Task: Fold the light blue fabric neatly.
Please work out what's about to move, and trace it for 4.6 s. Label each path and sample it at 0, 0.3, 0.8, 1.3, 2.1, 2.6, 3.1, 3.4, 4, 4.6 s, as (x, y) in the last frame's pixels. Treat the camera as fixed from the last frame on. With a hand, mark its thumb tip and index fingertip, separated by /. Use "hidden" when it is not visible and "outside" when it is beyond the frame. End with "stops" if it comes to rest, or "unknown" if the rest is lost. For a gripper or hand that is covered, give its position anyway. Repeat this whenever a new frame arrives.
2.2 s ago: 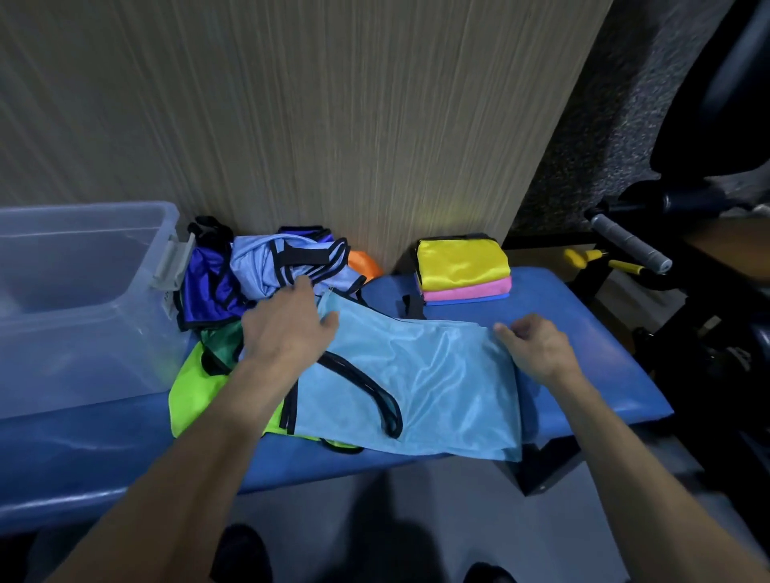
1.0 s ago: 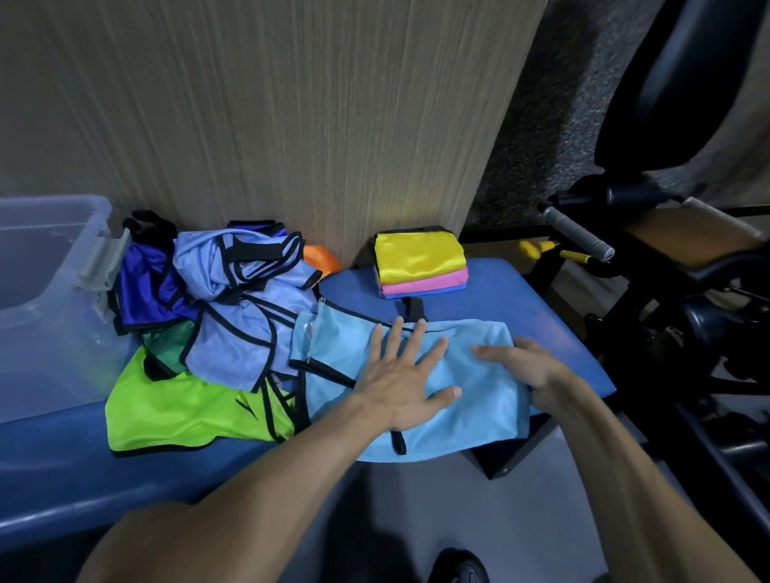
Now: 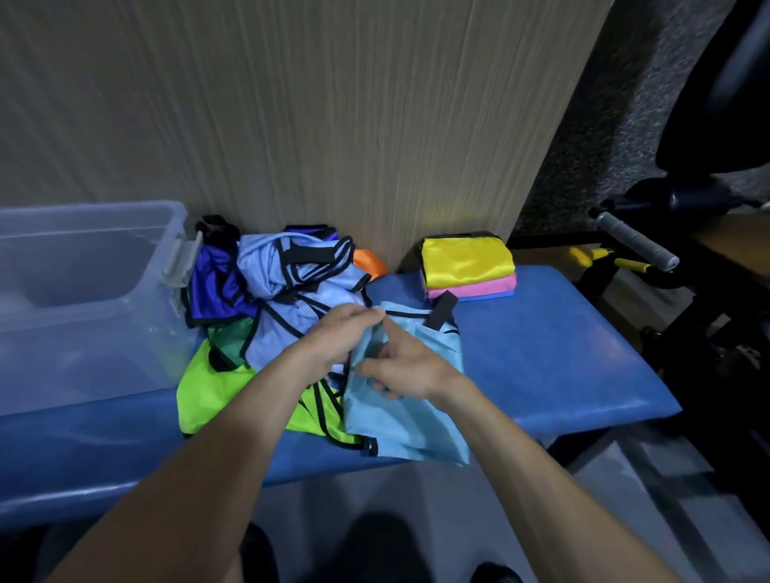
light blue fabric bib: (407, 391) (408, 385) (410, 382) (403, 379) (403, 384) (404, 384) (400, 380) (401, 382) (396, 376) (407, 379)
left hand: (387, 303)/(385, 319) (373, 312)/(374, 319) (461, 403)/(448, 384) (436, 460)/(431, 445) (380, 306)/(384, 304) (395, 295)/(405, 312) (383, 303)/(366, 311) (378, 320)/(374, 305) (370, 409)/(380, 405) (411, 435)/(405, 423)
right hand: (363, 364)/(362, 320) (455, 357)/(450, 333) (453, 329)/(447, 333) (430, 336)/(447, 327) (417, 324)/(413, 309) (419, 326)/(417, 310) (433, 322)/(424, 313) (440, 343)/(451, 332) (391, 444)/(400, 396) (460, 408)/(433, 380)

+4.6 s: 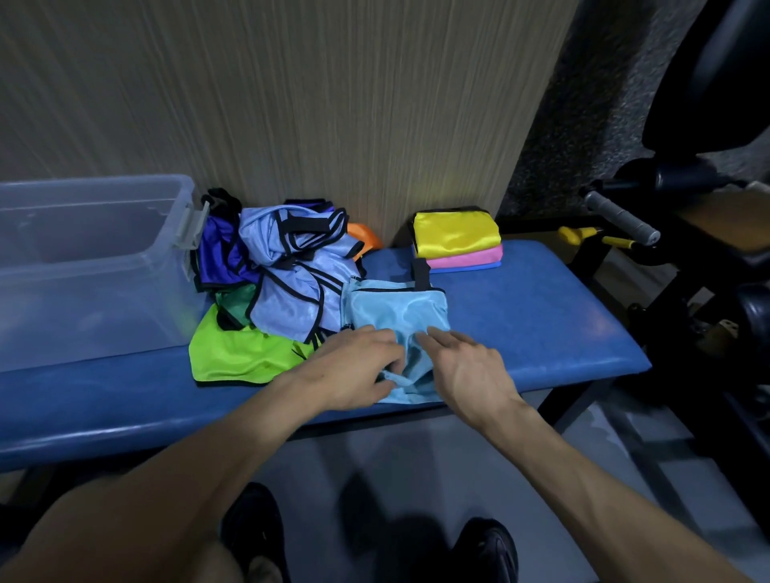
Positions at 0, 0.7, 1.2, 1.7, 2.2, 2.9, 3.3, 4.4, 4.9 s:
light blue fabric bib: (397, 334) (400, 339) (414, 329) (412, 344) (413, 345) (426, 332) (446, 300) (423, 322) (428, 332)
left hand: (400, 381)/(395, 371) (374, 295)/(347, 283) (431, 277)/(429, 248) (399, 298)/(391, 286) (407, 297)/(402, 277) (393, 331)/(427, 319) (431, 337)/(424, 306) (404, 304)/(390, 310) (406, 328)/(390, 311)
right hand: (445, 359)/(421, 336) (406, 413)/(389, 352) (408, 384)/(400, 330) (413, 425)/(406, 342) (416, 400)/(414, 352) (466, 334)/(456, 330) (459, 269)/(477, 293) (426, 355)/(439, 346) (429, 351)/(442, 348)

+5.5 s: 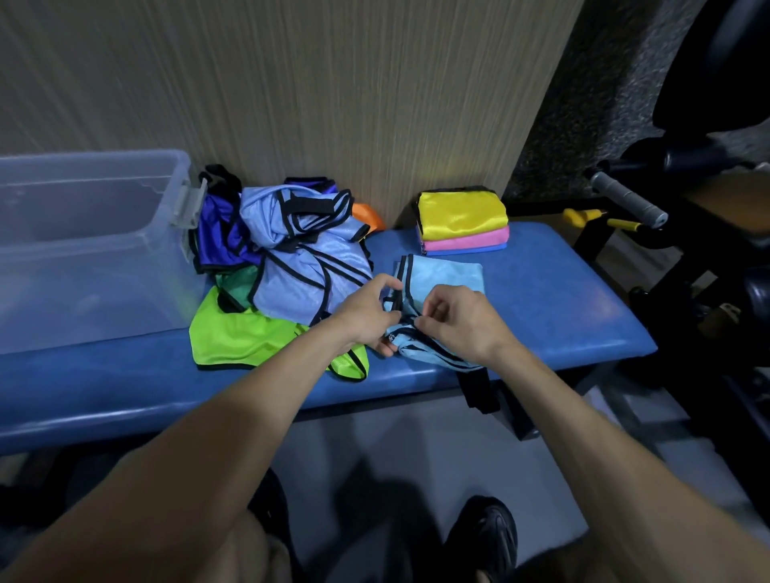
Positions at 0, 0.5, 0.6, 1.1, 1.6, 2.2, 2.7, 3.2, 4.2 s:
left hand: (397, 314)/(401, 292) (393, 304)/(400, 311) (387, 305)/(402, 302) (425, 340)/(453, 327) (439, 356)/(455, 342) (440, 349)/(453, 331) (415, 352)/(432, 319) (401, 310)/(402, 302) (424, 290)/(427, 289)
right hand: (419, 320)/(428, 321) (453, 343)/(423, 323) (478, 363)/(435, 330) (478, 394)/(445, 365) (461, 355)/(461, 355) (452, 325)/(459, 310) (457, 316)/(464, 326) (466, 354)/(459, 323) (484, 298)/(472, 307)

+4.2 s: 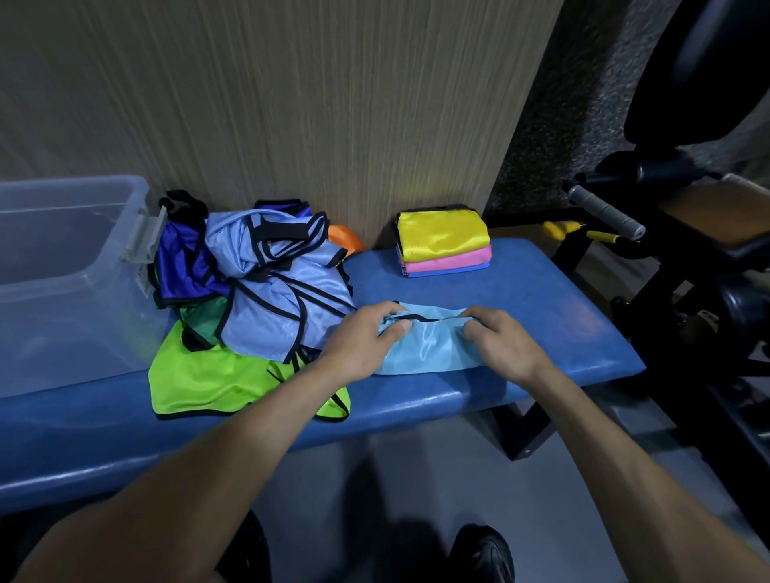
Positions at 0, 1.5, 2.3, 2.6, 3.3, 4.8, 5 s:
light blue fabric bib: (427, 340) (417, 342) (423, 339) (427, 335) (442, 194) (450, 220) (444, 226)
left hand: (406, 318)/(409, 316) (411, 309)/(402, 322) (383, 359)/(414, 313) (369, 343)/(414, 313) (380, 215)/(427, 180) (440, 220)/(438, 213) (435, 224)/(439, 214)
right hand: (468, 326)/(456, 335) (448, 313)/(439, 314) (450, 319)/(437, 305) (442, 363)/(437, 305) (489, 217)/(461, 173) (465, 199)/(465, 193) (454, 220)/(452, 217)

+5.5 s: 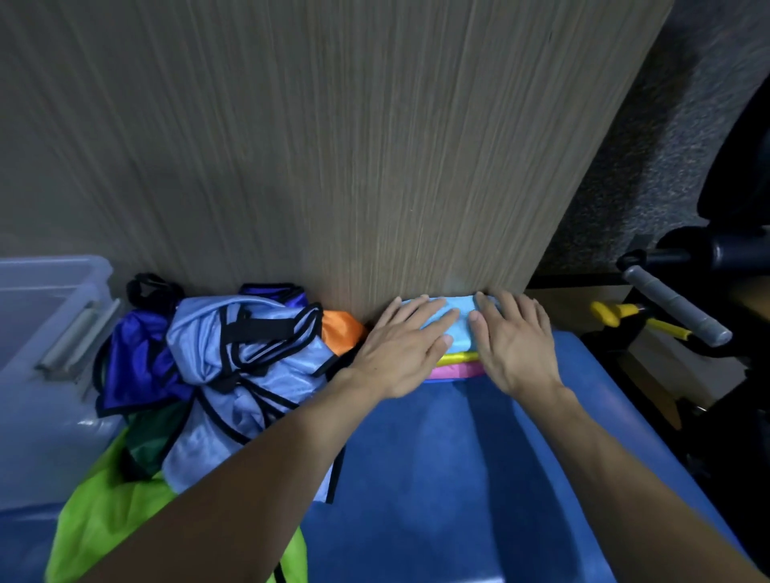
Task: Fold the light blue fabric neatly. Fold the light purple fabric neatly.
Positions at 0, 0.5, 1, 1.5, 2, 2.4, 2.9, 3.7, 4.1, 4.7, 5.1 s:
light purple fabric bib: (243, 379) (243, 379) (264, 398) (254, 470) (319, 475) (317, 522) (325, 547) (328, 580) (350, 556) (360, 543) (364, 538)
left hand: (447, 338)/(452, 311) (434, 348)/(441, 319) (240, 380)/(240, 341) (217, 364)/(230, 371) (243, 380)/(248, 347) (311, 488)/(345, 421) (298, 496)/(290, 470) (258, 475)/(276, 452) (278, 495)/(290, 443) (303, 522)/(302, 485) (310, 523)/(284, 527)
right hand: (478, 314)/(485, 301) (478, 345)/(485, 316) (323, 422)/(337, 374) (270, 468)/(345, 339) (419, 408)/(383, 399) (339, 531)/(337, 509) (372, 487)/(382, 490) (369, 563)/(376, 530) (442, 470)/(435, 484) (448, 439)/(443, 448) (442, 450)/(433, 449)

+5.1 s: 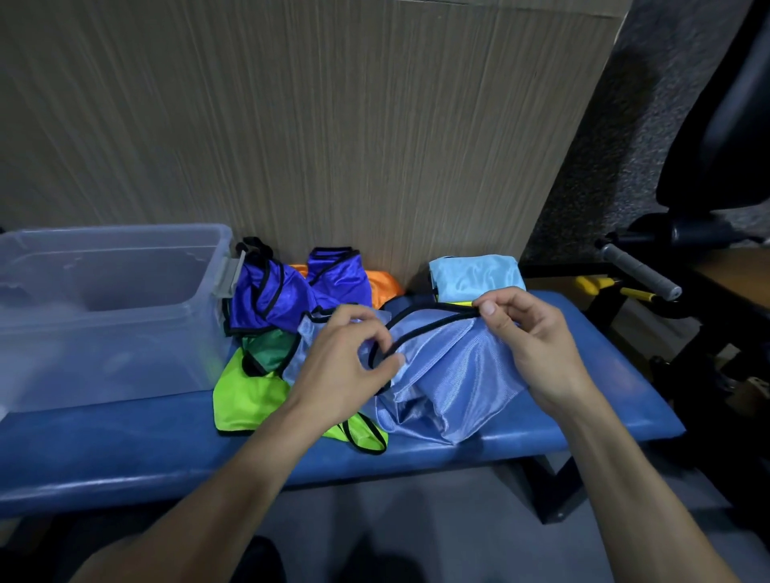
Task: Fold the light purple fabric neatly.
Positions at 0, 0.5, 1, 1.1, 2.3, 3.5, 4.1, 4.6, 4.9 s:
light purple fabric bib: (433, 373) (432, 372) (414, 396) (406, 381) (311, 322) (373, 339) (332, 342) (304, 361) (336, 371)
left hand: (403, 359)/(391, 358) (406, 362)/(404, 357) (409, 320)/(423, 316) (422, 277)/(440, 272) outside (164, 130)/(176, 147) (58, 64)/(132, 135) (46, 84)/(115, 124) (172, 161)/(183, 158)
right hand: (482, 307)/(476, 311) (485, 303)/(477, 306) (471, 294)/(440, 293) (447, 296)/(417, 281) (584, 177)/(554, 135) (594, 108)/(579, 131) (631, 163)/(596, 147) (559, 272)/(555, 266) (563, 248)/(554, 241)

